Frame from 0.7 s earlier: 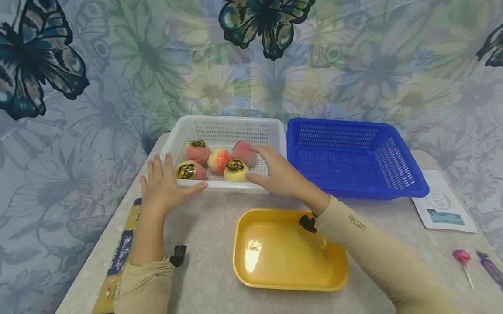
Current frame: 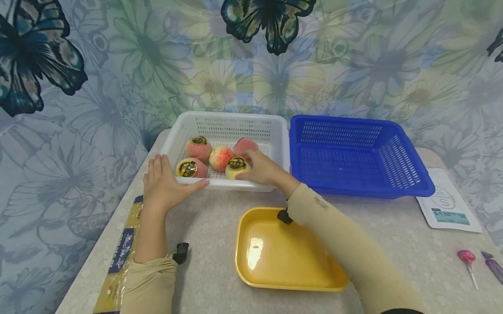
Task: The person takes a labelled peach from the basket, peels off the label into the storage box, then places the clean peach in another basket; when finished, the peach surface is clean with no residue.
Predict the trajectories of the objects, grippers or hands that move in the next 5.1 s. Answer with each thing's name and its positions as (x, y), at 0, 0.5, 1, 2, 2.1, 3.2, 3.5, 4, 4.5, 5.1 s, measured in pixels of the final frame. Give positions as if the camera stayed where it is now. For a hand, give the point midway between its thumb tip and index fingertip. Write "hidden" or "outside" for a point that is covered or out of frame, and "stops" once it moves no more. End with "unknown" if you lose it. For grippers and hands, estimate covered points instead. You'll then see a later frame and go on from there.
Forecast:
pale yellow peach: (237, 169) (237, 169) (239, 167) (251, 153) (255, 153) (299, 168) (304, 176) (302, 188) (298, 190) (297, 191)
round black and yellow sticker label: (237, 163) (237, 163) (236, 161) (250, 144) (254, 144) (302, 159) (309, 167) (308, 181) stops
right hand: (232, 165) (231, 168) (231, 168) (244, 150) (247, 150) (291, 166) (296, 174) (297, 186) (293, 188) (298, 192)

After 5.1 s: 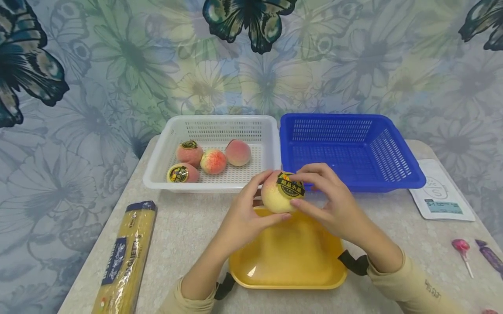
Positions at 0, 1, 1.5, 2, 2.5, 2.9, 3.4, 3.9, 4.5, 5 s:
pale yellow peach: (281, 192) (281, 193) (282, 194) (284, 196) (272, 189) (267, 184) (264, 182) (265, 181) (265, 181) (267, 175)
round black and yellow sticker label: (290, 185) (287, 179) (290, 178) (306, 177) (316, 193) (306, 232) (294, 239) (293, 238) (292, 241) (292, 244)
left hand: (276, 191) (276, 192) (277, 194) (277, 195) (266, 188) (260, 183) (258, 183) (259, 182) (258, 181) (263, 174)
right hand: (285, 192) (287, 191) (293, 183) (304, 174) (312, 189) (299, 226) (287, 238) (287, 237) (285, 242) (292, 232)

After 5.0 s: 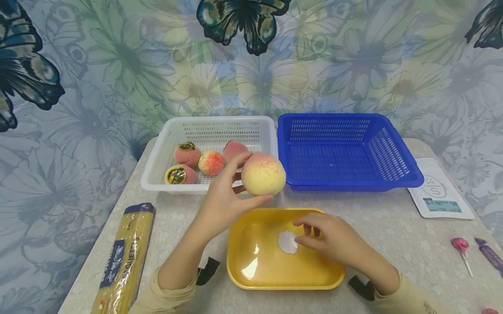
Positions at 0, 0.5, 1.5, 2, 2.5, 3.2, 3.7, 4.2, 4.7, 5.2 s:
pale yellow peach: (263, 175) (292, 161) (319, 155) (344, 161) (345, 171) (337, 172) (327, 170) (313, 168) stops
left hand: (258, 175) (286, 161) (314, 151) (340, 157) (340, 167) (335, 163) (339, 147) (281, 144) (197, 161) (167, 171)
right hand: (289, 233) (350, 184) (389, 169) (391, 170) (390, 170) (391, 171) (387, 166) (341, 154) (279, 146) (236, 151)

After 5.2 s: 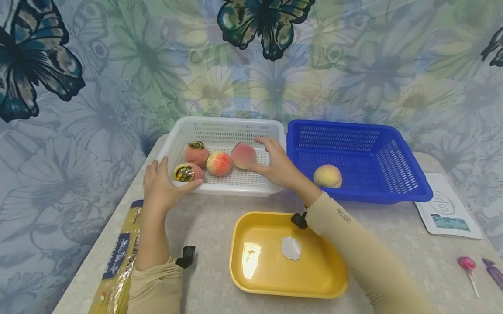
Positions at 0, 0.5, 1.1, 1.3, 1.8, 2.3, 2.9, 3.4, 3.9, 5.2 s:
pink peach: (244, 156) (242, 155) (242, 161) (243, 163) (241, 165) (241, 157) (255, 155) (272, 160) (279, 163) (267, 183)
round black and yellow sticker label: hidden hidden (239, 153) (241, 153) (237, 159) (237, 151) (253, 149) (272, 153) (281, 155) (278, 176)
right hand: (245, 152) (232, 153) (235, 152) (238, 155) (232, 164) (230, 160) (247, 153) (266, 158) (274, 160) (272, 178)

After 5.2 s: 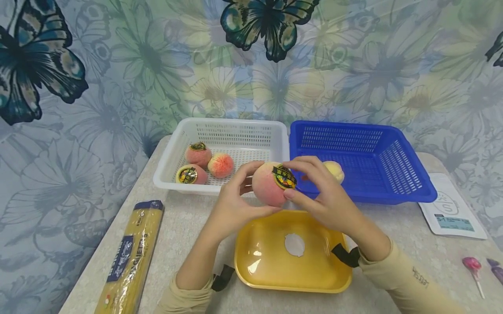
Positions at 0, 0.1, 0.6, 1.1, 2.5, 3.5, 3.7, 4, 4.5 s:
pink peach: (272, 184) (272, 185) (275, 190) (272, 189) (273, 179) (314, 152) (320, 151) stops
round black and yellow sticker label: (284, 177) (284, 179) (297, 173) (315, 183) (307, 266) (302, 260) stops
left hand: (267, 186) (266, 187) (268, 192) (265, 191) (266, 181) (308, 152) (314, 148) (316, 147) (317, 151)
right hand: (278, 180) (278, 181) (296, 175) (310, 188) (301, 268) (386, 184) (400, 179) stops

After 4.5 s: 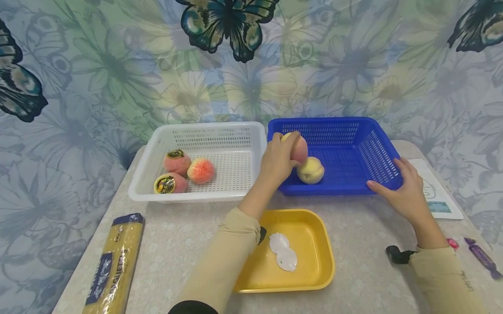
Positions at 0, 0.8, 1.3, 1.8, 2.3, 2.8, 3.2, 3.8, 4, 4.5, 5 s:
pink peach: (296, 148) (303, 174) stops
left hand: (293, 149) (293, 170) (301, 165) (236, 155) (173, 174) (161, 180) (155, 184) (151, 185) (151, 185) unknown
right hand: (377, 169) (377, 169) (377, 170) (370, 166) (320, 159) (248, 160) (209, 168) (190, 169) (187, 169) (188, 174) (196, 172)

